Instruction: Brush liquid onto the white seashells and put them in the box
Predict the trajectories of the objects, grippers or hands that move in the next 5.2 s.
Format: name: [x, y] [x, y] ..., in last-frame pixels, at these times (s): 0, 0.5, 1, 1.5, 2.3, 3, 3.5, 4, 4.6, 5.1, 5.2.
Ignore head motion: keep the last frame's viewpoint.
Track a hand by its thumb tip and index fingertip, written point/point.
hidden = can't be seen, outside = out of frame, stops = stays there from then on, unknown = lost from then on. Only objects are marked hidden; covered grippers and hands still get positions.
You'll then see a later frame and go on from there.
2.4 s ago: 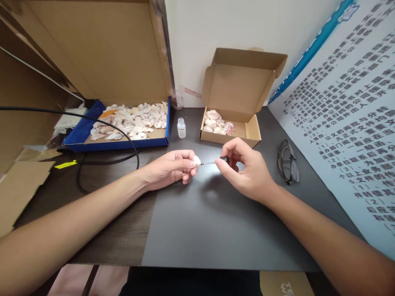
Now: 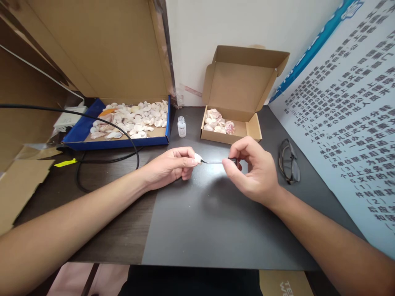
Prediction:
right hand: [222, 162]/[233, 162] [223, 156]/[232, 155] [221, 158]/[230, 156] [219, 159]/[230, 157] [217, 162]/[226, 160] [220, 159]/[229, 158] [217, 159]/[227, 158] [218, 158]/[228, 157] [219, 157]/[229, 157] [217, 160]/[224, 159] [218, 160]/[226, 157]

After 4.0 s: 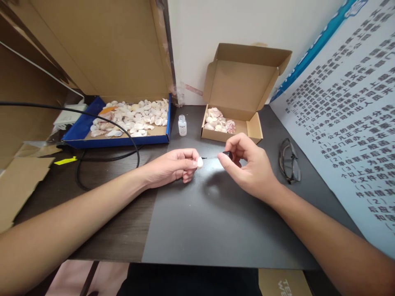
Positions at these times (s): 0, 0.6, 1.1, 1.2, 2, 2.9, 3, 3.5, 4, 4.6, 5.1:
small white seashell: [200, 162] [200, 161] [200, 161] [200, 161] [196, 153] [193, 156] [193, 155] [192, 155] [193, 157] stops
applicator brush with black cap: [217, 157] [218, 157] [217, 161] [216, 160] [218, 159] [213, 154] [215, 153] [213, 162] [214, 159] [213, 167] [216, 161]
left hand: [202, 164]/[198, 166] [202, 165]/[198, 167] [201, 164]/[199, 166] [201, 165]/[199, 167] [196, 155]/[193, 158] [194, 156]/[188, 161] [194, 157]/[189, 161] [194, 157]/[189, 161] [195, 160]/[190, 163] stops
right hand: [219, 156]/[229, 155] [220, 155]/[230, 155] [218, 158]/[225, 157] [219, 158]/[227, 156] [225, 161]/[227, 155] [216, 154]/[222, 151] [218, 154]/[224, 150] [217, 160]/[221, 158] [219, 159]/[228, 159] [216, 167]/[225, 166] [221, 160]/[228, 161]

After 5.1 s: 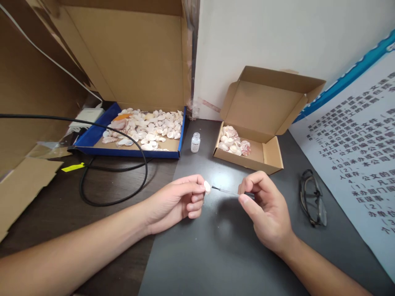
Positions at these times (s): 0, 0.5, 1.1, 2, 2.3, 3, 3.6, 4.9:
small white seashell: [207, 187] [206, 189] [207, 191] [206, 193] stops
left hand: [208, 189]/[202, 192] [207, 191]/[203, 194] [208, 195]/[203, 195] [206, 196]/[203, 197] [206, 199]/[203, 198] stops
right hand: [238, 192]/[247, 196] [233, 196]/[243, 200] [234, 197]/[241, 198] [232, 196]/[239, 198] [231, 196]/[238, 199] [230, 196]/[237, 199] [231, 197]/[238, 200] [233, 197]/[240, 198]

